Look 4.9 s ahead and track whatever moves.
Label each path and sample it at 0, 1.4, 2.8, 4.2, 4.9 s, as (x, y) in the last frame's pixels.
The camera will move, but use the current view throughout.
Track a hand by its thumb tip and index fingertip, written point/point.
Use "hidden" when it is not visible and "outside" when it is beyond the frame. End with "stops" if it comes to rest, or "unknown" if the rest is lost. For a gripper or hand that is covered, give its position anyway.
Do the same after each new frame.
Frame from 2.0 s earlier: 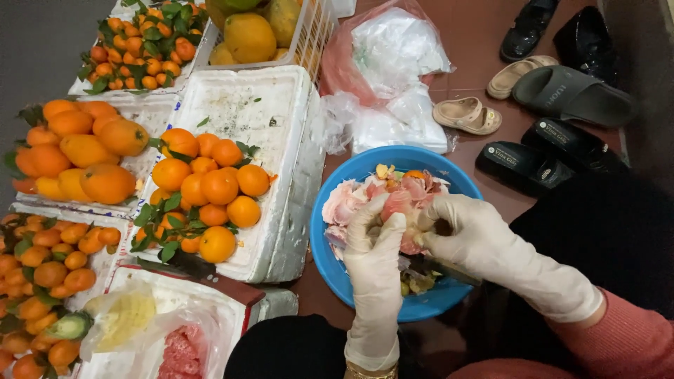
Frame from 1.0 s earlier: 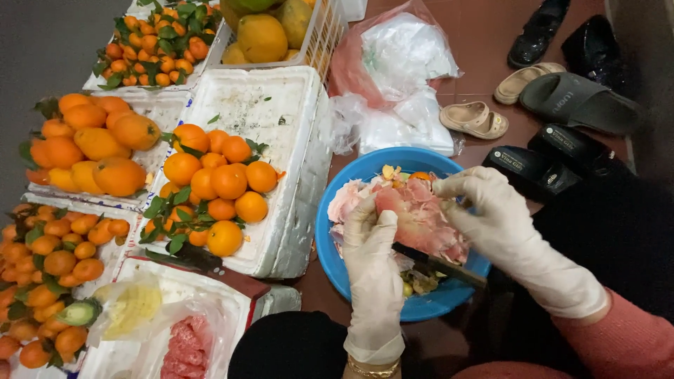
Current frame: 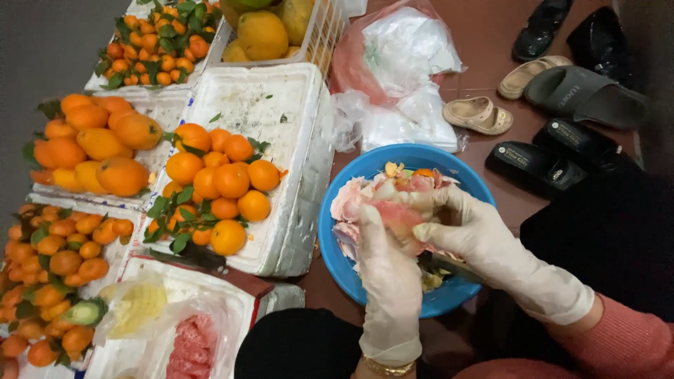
dark-bladed knife with wooden handle: (455, 267) hidden (405, 261) (408, 242) (425, 264)
pink pomelo segment: (398, 215) (310, 210) (318, 221) (355, 233) (341, 226)
left hand: (377, 224)/(375, 214) (285, 189)/(298, 173) (283, 187)/(308, 208) (331, 185)/(339, 197) (315, 188)/(344, 207)
right hand: (424, 237)/(411, 207) (429, 224)/(419, 189) (416, 295)/(392, 215) (433, 260)/(398, 216) (439, 302)/(407, 216)

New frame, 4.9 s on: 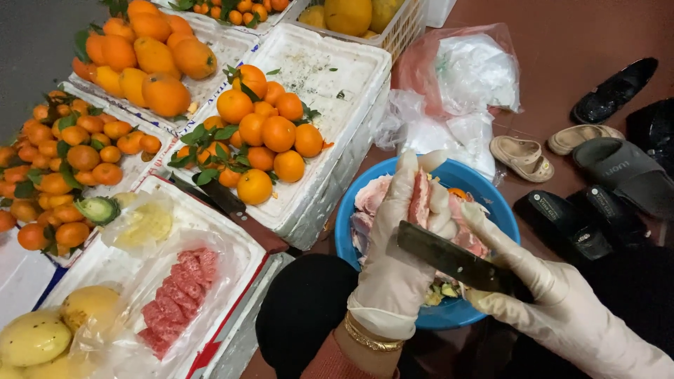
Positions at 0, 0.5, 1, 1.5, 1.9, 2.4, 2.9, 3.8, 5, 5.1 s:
dark-bladed knife with wooden handle: (476, 271) (475, 262) (468, 244) (525, 240) (496, 261) (488, 263) (478, 261) (525, 235) (482, 263) (479, 259)
pink pomelo segment: (420, 205) (440, 208) (461, 224) (464, 243) (451, 229) (459, 221) (453, 222) (463, 250) (457, 267) (458, 267)
left hand: (408, 162)/(432, 189) (426, 169)/(454, 176) (449, 178)/(468, 171) (479, 192)/(483, 180) (451, 181)/(464, 175) (457, 192)/(469, 186) (461, 199)/(474, 195) (471, 197)/(481, 205) (453, 214)/(461, 200) (456, 213)/(464, 202)
right hand: (477, 310)/(470, 221) (472, 303)/(472, 221) (483, 289)/(470, 226) (558, 237)/(504, 261) (503, 302)/(485, 211) (487, 303)/(483, 216) (481, 302)/(476, 216) (556, 247)/(507, 253) (491, 307)/(484, 226) (487, 304)/(481, 221)

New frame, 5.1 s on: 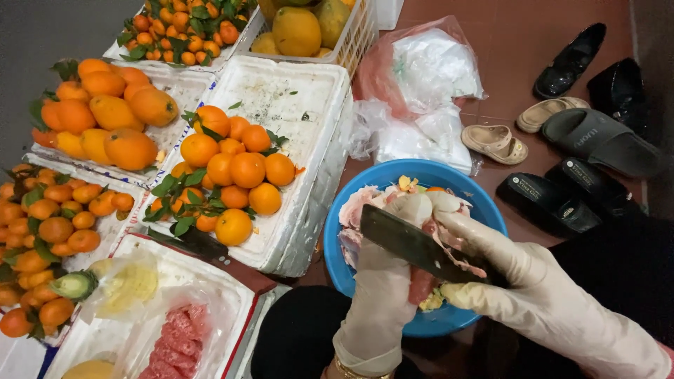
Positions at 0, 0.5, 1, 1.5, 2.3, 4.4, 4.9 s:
dark-bladed knife with wooden handle: (442, 260) (443, 256) (470, 246) (452, 259) (446, 255) hidden hidden
pink pomelo segment: (423, 272) (421, 273) (422, 277) (417, 272) (423, 281) outside outside
left hand: (411, 218)/(418, 205) (414, 222)/(422, 204) (426, 225)/(436, 233) (409, 225)/(422, 213) (421, 227)/(428, 213) outside outside
right hand: (456, 305)/(439, 221) (459, 304)/(443, 231) (493, 274)/(464, 254) (470, 302)/(451, 224) (461, 304)/(443, 232) unknown

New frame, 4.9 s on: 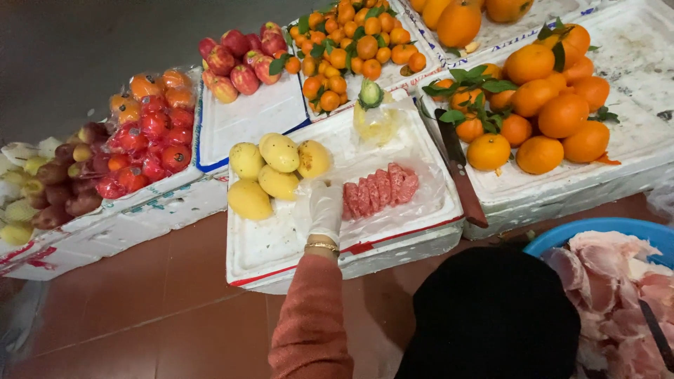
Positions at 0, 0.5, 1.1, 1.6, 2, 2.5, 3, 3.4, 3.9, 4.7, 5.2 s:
pink pomelo segment: (347, 202) (365, 207) stops
left hand: (341, 178)/(332, 183) (341, 185)/(340, 186) (672, 230)/(652, 231) outside outside outside outside outside outside outside outside

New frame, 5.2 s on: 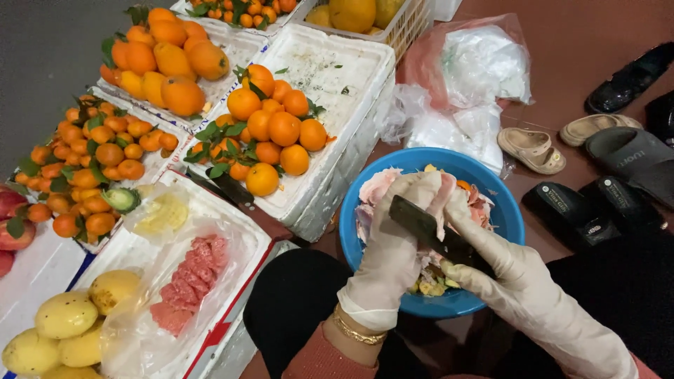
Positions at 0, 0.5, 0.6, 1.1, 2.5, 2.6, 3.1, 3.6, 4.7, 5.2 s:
dark-bladed knife with wooden handle: (451, 245) (487, 252) (523, 204) (482, 254) (552, 197) (537, 229) (473, 219) (481, 271) stops
pink pomelo segment with pale membrane: (440, 205) (440, 211) (435, 215) (439, 201) (444, 227) (443, 223) (441, 212) (450, 214) (447, 232) (457, 222)
left hand: (437, 184)/(440, 185) (437, 188)/(447, 183) (429, 186)/(438, 181) (429, 177)/(442, 171) (449, 194)/(467, 188) (444, 192)/(460, 191) (428, 185)/(435, 175) (443, 189)/(443, 181) (443, 198)/(449, 195) (464, 212)/(459, 199)
right hand: (454, 282)/(449, 210) (484, 262)/(468, 217) (525, 229)/(501, 185) (484, 291)/(490, 199) (539, 188)/(515, 168) (517, 205)/(501, 168) (465, 236)/(472, 192) (472, 217)/(465, 204) (462, 221)/(459, 214) (472, 217)/(467, 217)

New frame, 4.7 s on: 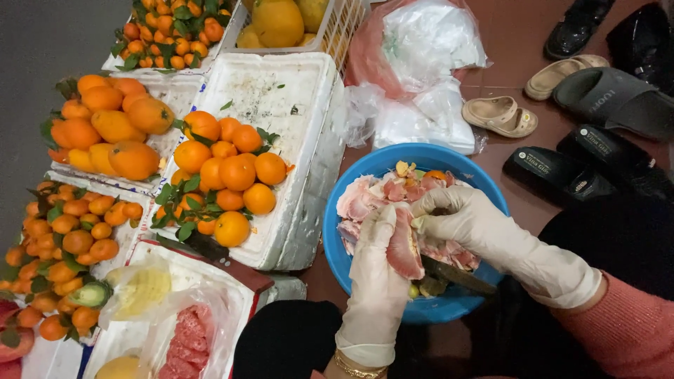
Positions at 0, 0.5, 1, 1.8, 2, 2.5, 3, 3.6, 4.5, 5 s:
pink pomelo segment with pale membrane: (404, 244) (412, 231) (412, 222) (400, 222) (385, 220) (384, 214) (373, 221) (372, 221) (375, 220) (408, 210)
left hand: (387, 214)/(396, 206) (414, 221)/(410, 204) (414, 222)/(416, 201) (378, 210)/(390, 198) (358, 209)/(372, 187) (385, 210)/(367, 193) (356, 198)/(361, 185) (378, 189)/(360, 184) (378, 209)/(377, 184) (385, 204)/(378, 185)
right hand: (419, 227)/(415, 219) (426, 222)/(422, 223) (429, 221)/(427, 219) (424, 221)/(421, 218) (418, 224)/(415, 220) (398, 241)/(399, 238) (418, 221)/(411, 215) (415, 228)/(411, 224) (422, 230)/(411, 197) (436, 206)/(429, 193)

